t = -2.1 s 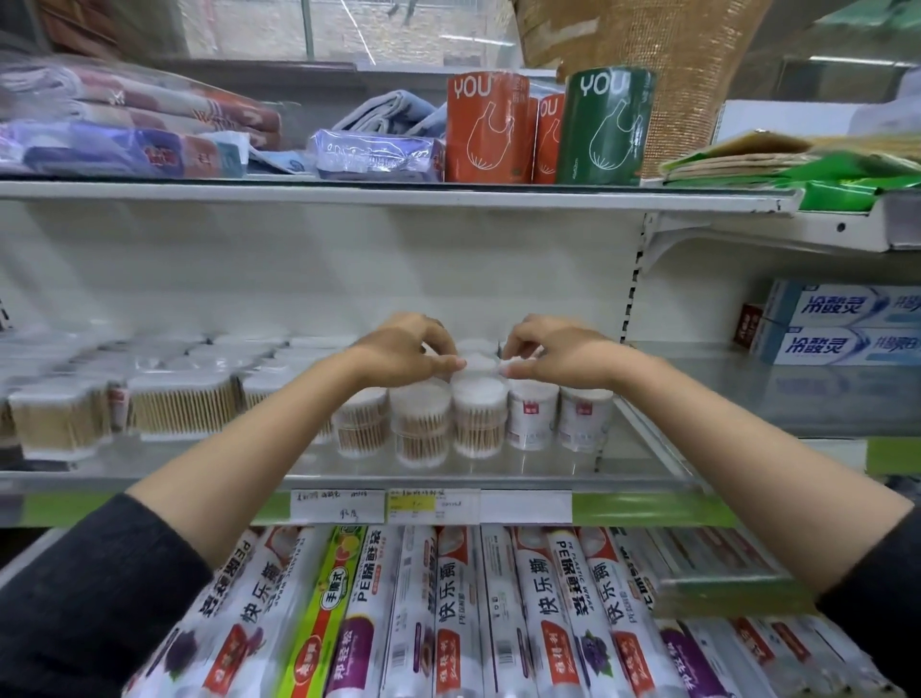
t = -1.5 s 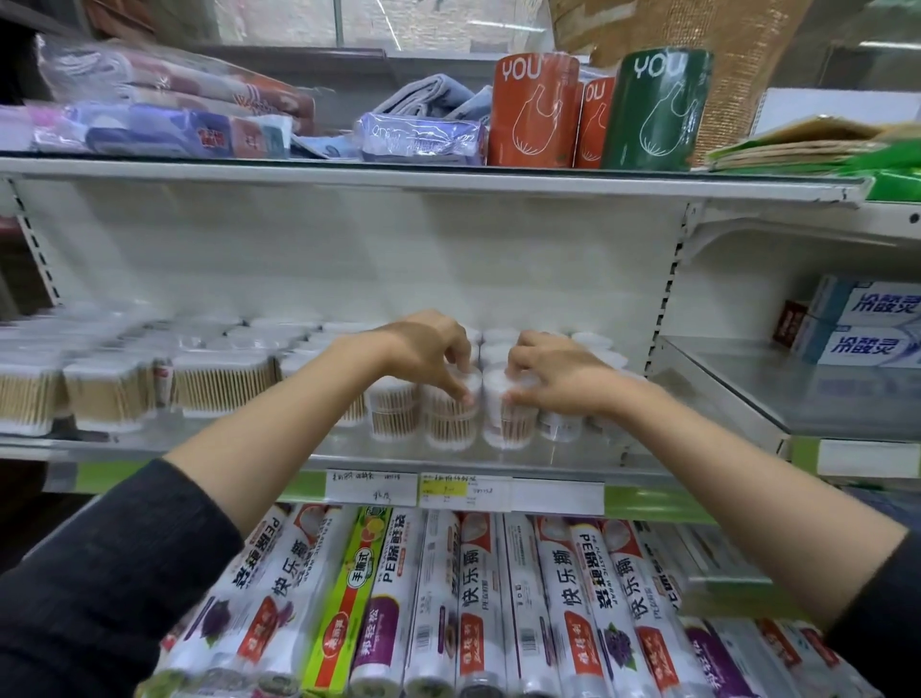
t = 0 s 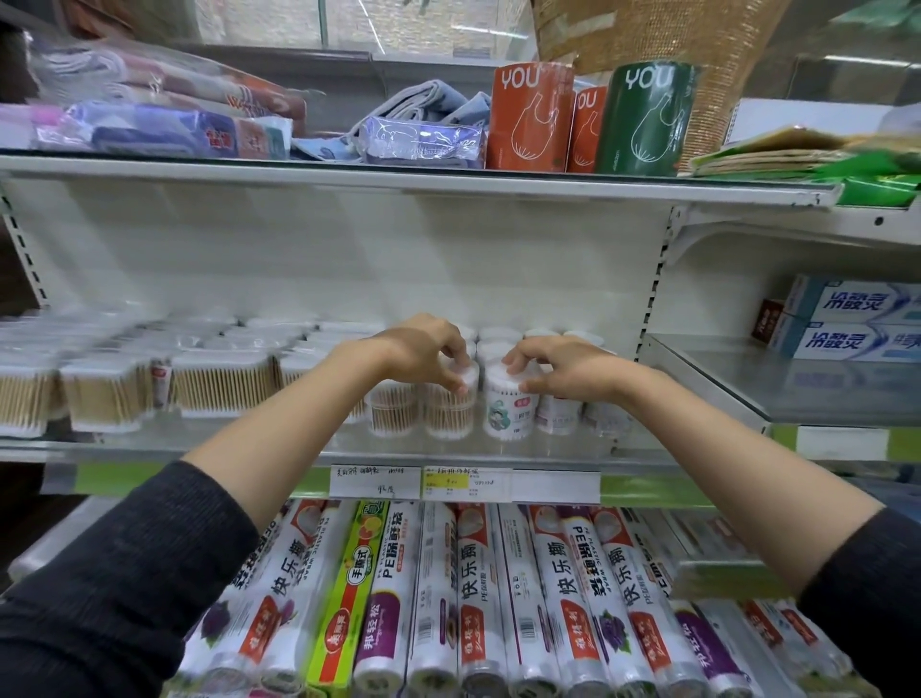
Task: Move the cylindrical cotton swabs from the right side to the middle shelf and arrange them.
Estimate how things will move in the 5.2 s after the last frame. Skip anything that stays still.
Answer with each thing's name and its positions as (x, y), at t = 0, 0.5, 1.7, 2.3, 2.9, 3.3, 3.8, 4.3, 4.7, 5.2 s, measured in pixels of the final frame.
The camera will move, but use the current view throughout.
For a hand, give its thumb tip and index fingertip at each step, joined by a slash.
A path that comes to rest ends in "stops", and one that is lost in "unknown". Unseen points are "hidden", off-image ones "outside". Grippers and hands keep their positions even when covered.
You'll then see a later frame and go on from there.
round cotton swab tub: (391, 404) (395, 402) (391, 399) (395, 398) (390, 397) (384, 396) (386, 397) (371, 392) stops
rectangular cotton swab box: (322, 389) (322, 389) (322, 389) (322, 389) (322, 389) (322, 389) (322, 389) (322, 389) (322, 390) (286, 399)
left hand: (468, 385)/(466, 362) (416, 355)/(434, 352) (417, 355)/(432, 345) (415, 351)/(437, 344) (367, 353)/(372, 347) (364, 356)/(372, 352) (343, 344)/(368, 345) (284, 341)/(328, 344) (263, 358)/(313, 351) (255, 355)/(309, 357)
right hand: (517, 383)/(506, 373) (428, 373)/(437, 358) (434, 378)/(431, 361) (457, 379)/(444, 368) (390, 375)/(392, 362) (378, 377)/(381, 350) (391, 378)/(390, 360) (364, 364)/(369, 349) (297, 388)/(315, 345) (299, 378)/(273, 361)

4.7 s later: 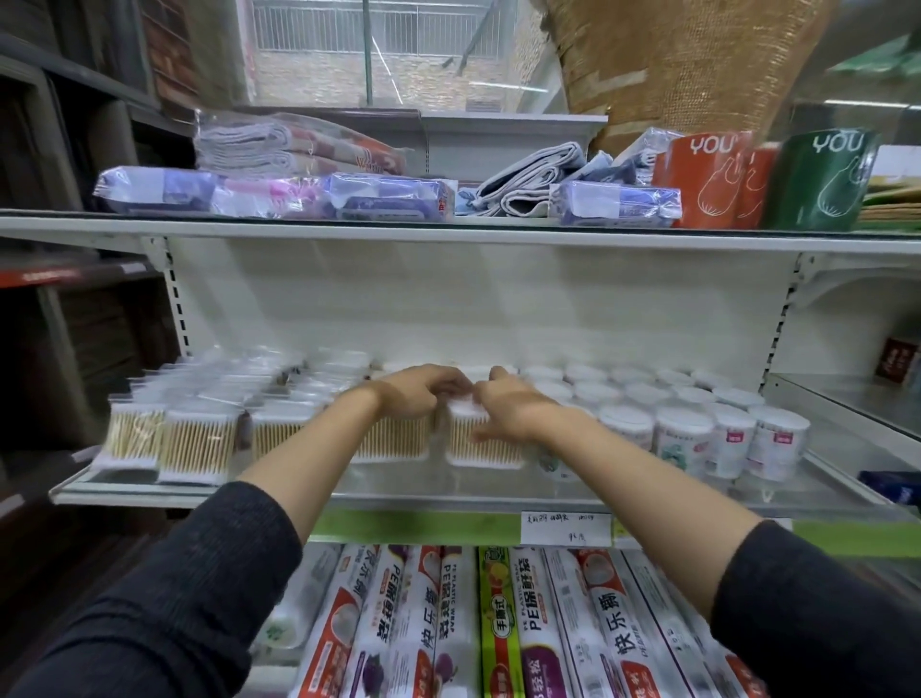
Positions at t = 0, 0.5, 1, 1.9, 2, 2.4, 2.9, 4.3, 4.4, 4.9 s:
rectangular cotton swab box: (485, 435) (469, 445) (477, 443) (472, 433) stops
rectangular cotton swab box: (389, 432) (389, 432) (389, 432) (389, 432) (389, 432) (383, 431) (382, 456) (380, 419) (387, 423) (387, 430)
left hand: (422, 403)/(464, 395) (418, 400)/(465, 402) (459, 380)/(470, 388) (341, 381)/(387, 379) (337, 385)/(385, 383) (335, 391)/(382, 391) (348, 383)/(386, 389) (354, 372)/(377, 389) (355, 362)/(377, 391) (309, 370)/(343, 373)
right hand: (466, 433)/(471, 390) (487, 425)/(453, 407) (490, 434)/(480, 400) (411, 394)/(412, 389) (389, 398)/(386, 388) (368, 427)/(368, 388) (373, 393)/(384, 412) (388, 407)/(379, 383) (391, 406)/(379, 389) (367, 412)/(365, 383)

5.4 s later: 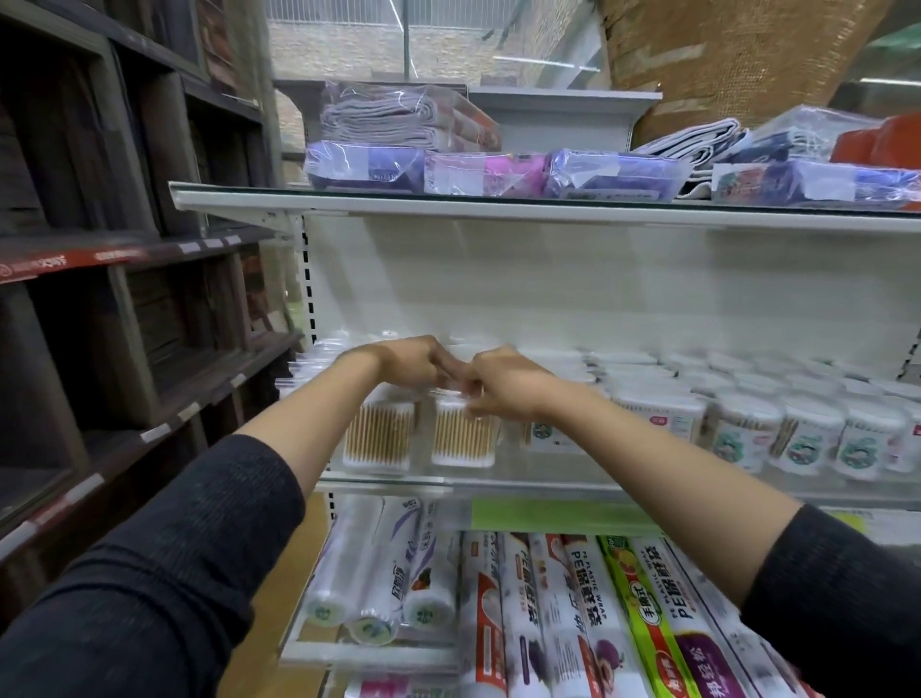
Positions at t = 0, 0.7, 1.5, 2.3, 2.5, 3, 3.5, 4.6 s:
cotton swab packet: (465, 430) (488, 440) (466, 428) stops
cotton swab packet: (378, 433) (378, 433) (378, 433) (372, 430) (372, 432) (363, 420) (396, 418) (382, 424)
left hand: (447, 385)/(478, 390) (451, 386)/(473, 385) (455, 380)/(474, 392) (361, 382)/(390, 378) (362, 388)/(390, 385) (361, 384)/(391, 382) stops
right hand: (461, 407)/(460, 393) (465, 417)/(488, 401) (478, 411)/(470, 390) (370, 409)/(372, 390) (365, 420)/(373, 396) (369, 410)/(366, 394) (396, 395)/(382, 388) (380, 413)/(381, 379)

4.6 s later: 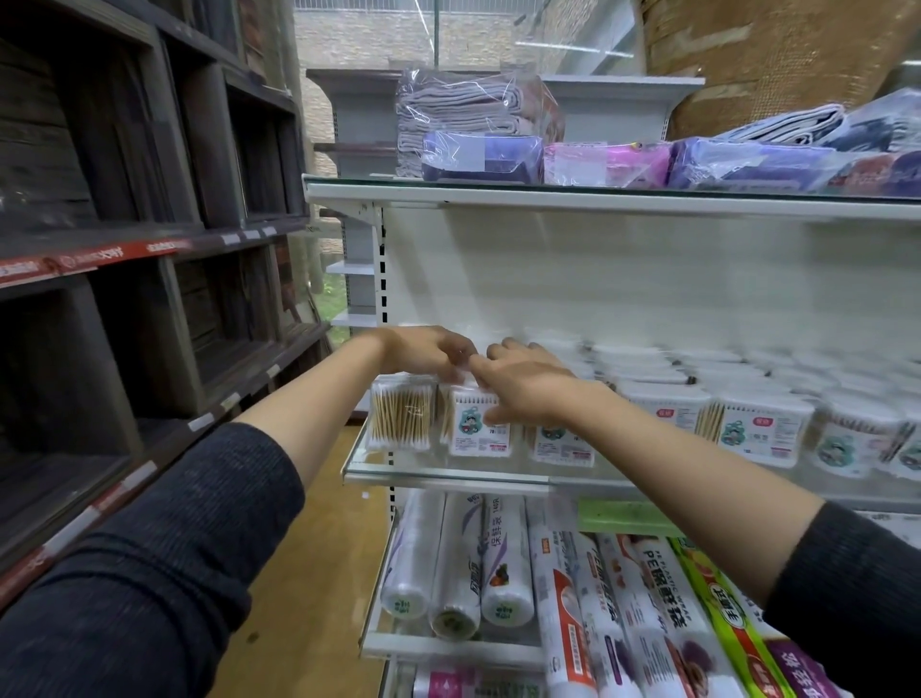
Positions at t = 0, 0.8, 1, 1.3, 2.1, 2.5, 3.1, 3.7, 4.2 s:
left hand: (460, 379)/(478, 375) (391, 373)/(414, 380) (381, 369)/(407, 378) (376, 366)/(399, 373) (393, 345)/(408, 354) (381, 362)/(399, 366) (412, 386)/(411, 372) (439, 395)/(455, 369) (482, 425)/(491, 349)
right hand: (478, 411)/(475, 376) (417, 385)/(402, 375) (402, 403)/(397, 379) (394, 412)/(388, 380) (411, 388)/(400, 364) (405, 387)/(403, 373) (458, 370)/(468, 368) (477, 405)/(480, 382) (529, 415)/(516, 364)

